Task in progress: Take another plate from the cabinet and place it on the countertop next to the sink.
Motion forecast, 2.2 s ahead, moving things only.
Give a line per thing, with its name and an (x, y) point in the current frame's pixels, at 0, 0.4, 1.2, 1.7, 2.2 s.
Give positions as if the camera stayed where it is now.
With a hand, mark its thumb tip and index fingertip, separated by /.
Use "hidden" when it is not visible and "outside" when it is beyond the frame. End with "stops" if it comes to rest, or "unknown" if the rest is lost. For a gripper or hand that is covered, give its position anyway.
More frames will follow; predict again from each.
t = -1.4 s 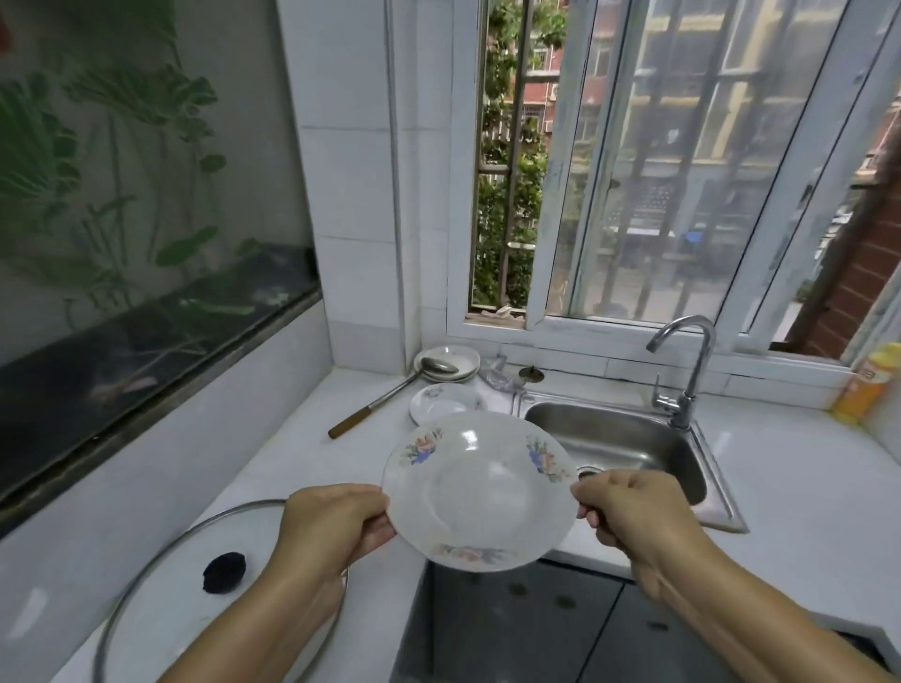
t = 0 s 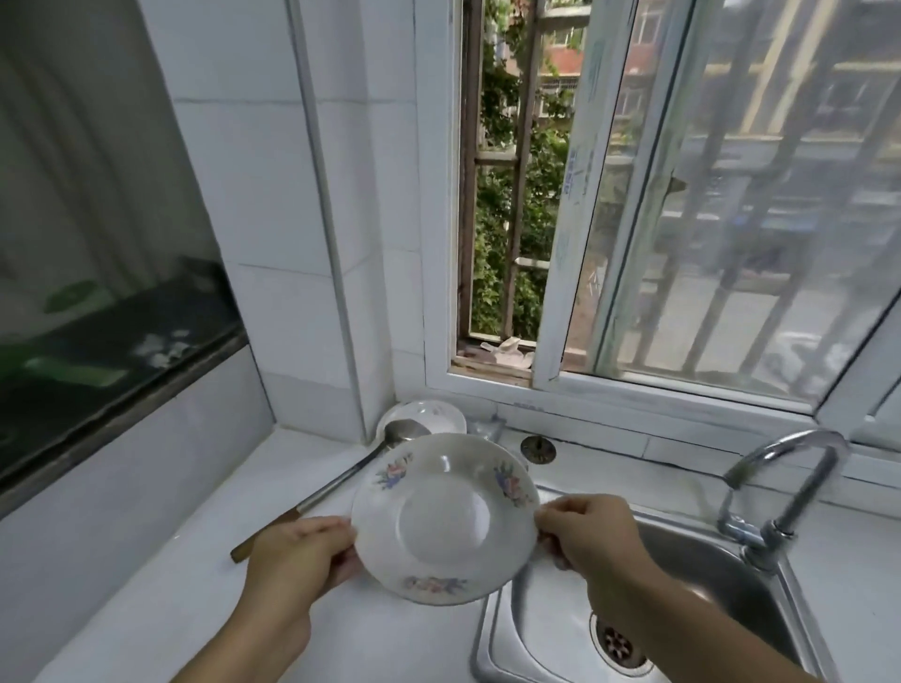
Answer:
white floral plate: (445, 518) (412, 515) (407, 511) stops
right hand: (539, 527)/(532, 537) (487, 527)/(472, 532) (464, 519)/(453, 520) (461, 522)/(456, 522) (461, 522)/(458, 527)

